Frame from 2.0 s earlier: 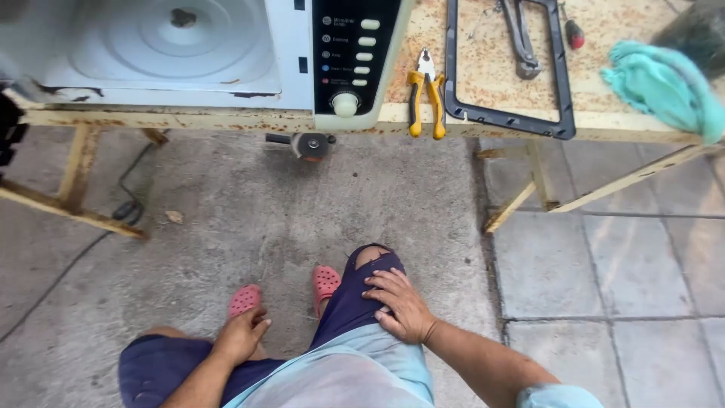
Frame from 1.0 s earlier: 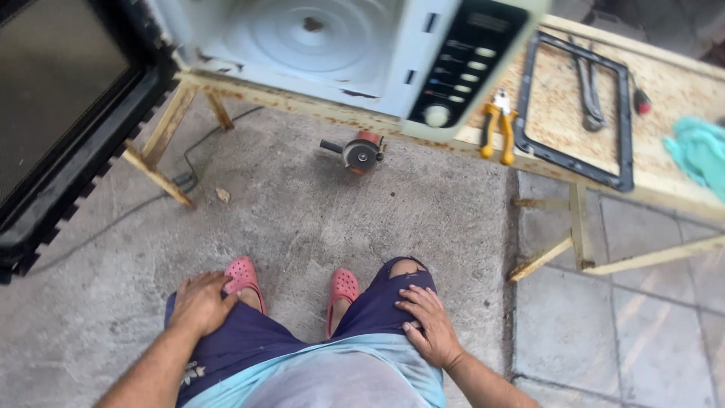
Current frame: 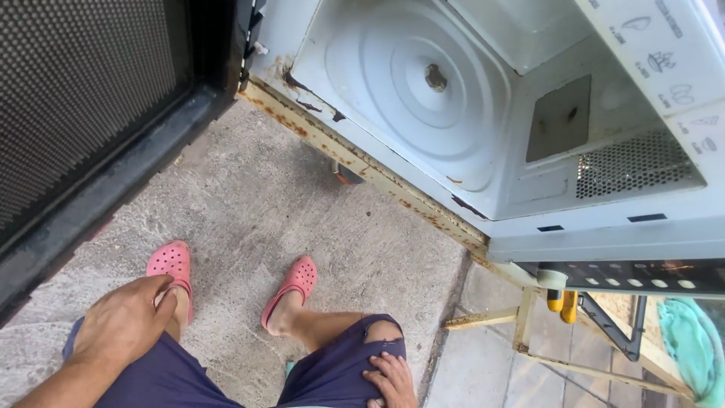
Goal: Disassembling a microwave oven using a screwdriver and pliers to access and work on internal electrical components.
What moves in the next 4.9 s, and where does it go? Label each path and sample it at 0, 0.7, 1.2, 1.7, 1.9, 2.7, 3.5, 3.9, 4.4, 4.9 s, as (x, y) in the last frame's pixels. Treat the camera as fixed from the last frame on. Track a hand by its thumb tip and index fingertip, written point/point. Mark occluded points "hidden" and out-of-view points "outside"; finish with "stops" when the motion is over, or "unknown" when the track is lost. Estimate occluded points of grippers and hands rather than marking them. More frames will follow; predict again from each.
left hand: (173, 295)/(168, 285) (524, 279)/(537, 221) (596, 141)/(599, 127) (571, 151)/(590, 131) (568, 179)/(581, 191) (361, 321)/(376, 295) (561, 161)/(586, 78) (545, 152)/(580, 90) (537, 144)/(577, 84) (554, 137)/(578, 91)
right hand: (368, 404)/(366, 374) outside/(373, 379) (385, 406)/(380, 378) outside/(377, 379) outside/(374, 379) (372, 406)/(367, 376) (382, 407)/(375, 377) stops

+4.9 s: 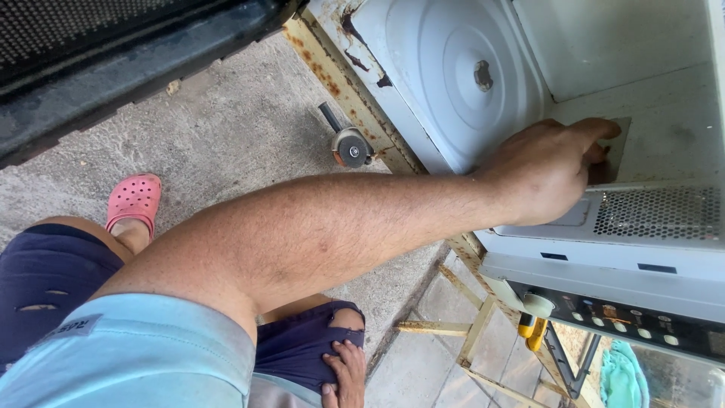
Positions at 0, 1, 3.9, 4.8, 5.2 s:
left hand: (585, 167)/(620, 129) (234, 264)/(235, 255) (241, 264)/(248, 260) (235, 270)/(238, 270) (239, 269)/(240, 260)
right hand: (326, 387)/(326, 359) (323, 382)/(323, 354) (362, 328)/(378, 306) (316, 377)/(325, 345) (320, 385)/(327, 351)

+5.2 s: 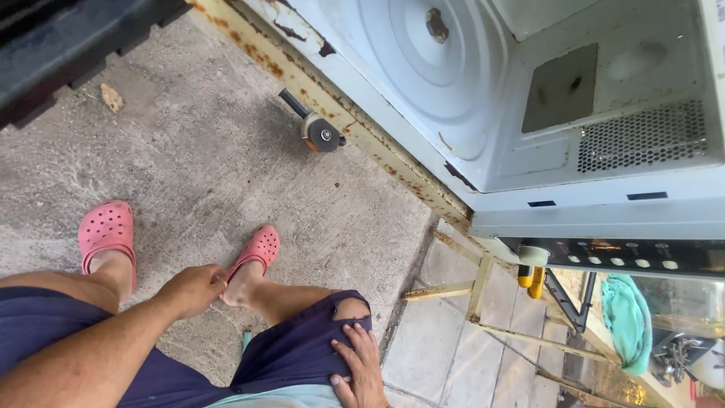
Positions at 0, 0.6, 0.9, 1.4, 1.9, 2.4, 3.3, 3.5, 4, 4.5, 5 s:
left hand: (225, 281)/(224, 271) (344, 275)/(354, 249) (539, 206)/(567, 162) (549, 124)/(612, 43) (549, 94)/(597, 41) (558, 94)/(604, 53) (538, 109)/(592, 48) (543, 103)/(584, 50) (534, 110)/(591, 54) (512, 125)/(605, 43) (528, 110)/(600, 38)

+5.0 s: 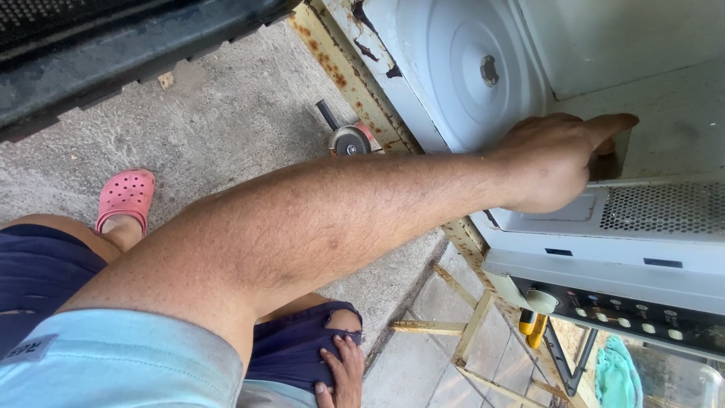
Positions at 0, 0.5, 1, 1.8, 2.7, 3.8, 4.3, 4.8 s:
left hand: (558, 165)/(635, 114) (571, 164)/(645, 115) (555, 173)/(630, 119) (551, 178)/(629, 121) (594, 184)/(642, 171) (113, 283)/(85, 244) (112, 290)/(84, 253) outside/(326, 402)
right hand: (319, 385)/(322, 351) (320, 384)/(324, 350) (320, 386)/(323, 351) (320, 387)/(323, 352) (332, 401)/(332, 364) outside/(337, 380) (333, 407)/(334, 378) outside/(249, 379)

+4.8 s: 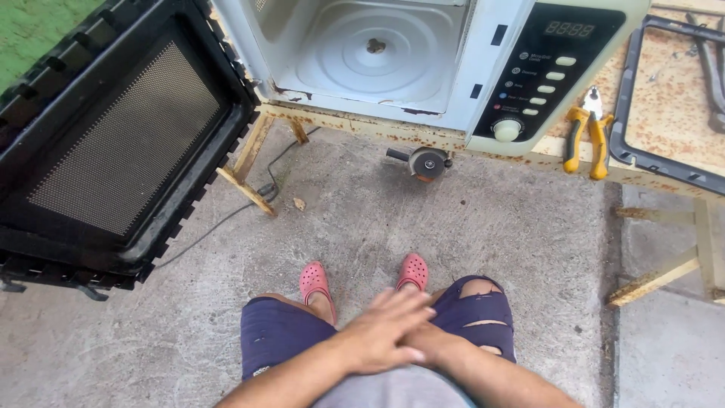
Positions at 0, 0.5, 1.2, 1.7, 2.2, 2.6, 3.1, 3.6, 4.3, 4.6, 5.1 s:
long orange-handled screwdriver: hidden hidden hidden hidden hidden hidden hidden hidden hidden (671, 160) (369, 279)
left hand: (417, 356)/(426, 311) (311, 338)/(308, 315) (290, 314)/(288, 298) (286, 317)/(285, 301) (285, 319)/(285, 303) (288, 315)/(287, 301) (288, 315)/(287, 301) (286, 318)/(285, 304) (285, 319)/(286, 305) (336, 315)/(333, 286) (404, 279)/(408, 281)
right hand: (396, 354)/(387, 331) (444, 342)/(439, 313) (454, 333)/(448, 320) (454, 332)/(447, 318) (457, 333)/(450, 319) (458, 335)/(451, 321) (454, 333)/(450, 316) (563, 101)/(571, 96) (585, 102)/(592, 81) (602, 249)/(603, 227) (470, 325)/(483, 293)

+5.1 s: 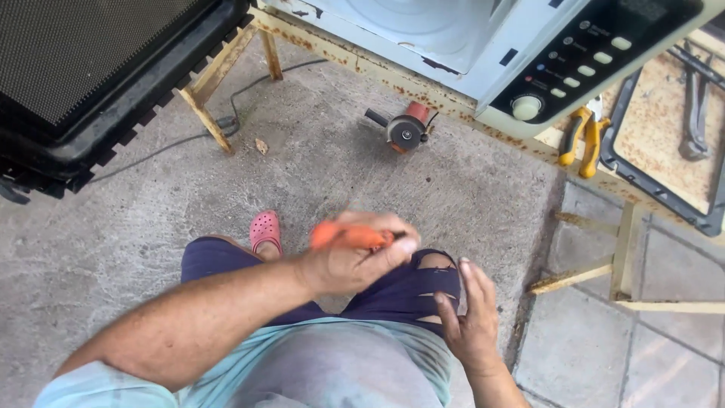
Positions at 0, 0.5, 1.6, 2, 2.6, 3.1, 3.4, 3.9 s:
long orange-handled screwdriver: (372, 238) (432, 167) (450, 194) (447, 198) (464, 212) (492, 175) (493, 178) (546, 81)
left hand: (413, 244)/(413, 247) (470, 152)/(467, 131) (463, 158)/(482, 146) (459, 162)/(477, 151) (489, 172)/(500, 162) (499, 127)/(528, 117) (503, 133)/(527, 120) (574, 67)/(567, 63)
right hand: (440, 298)/(460, 269) (422, 307)/(421, 293) stops

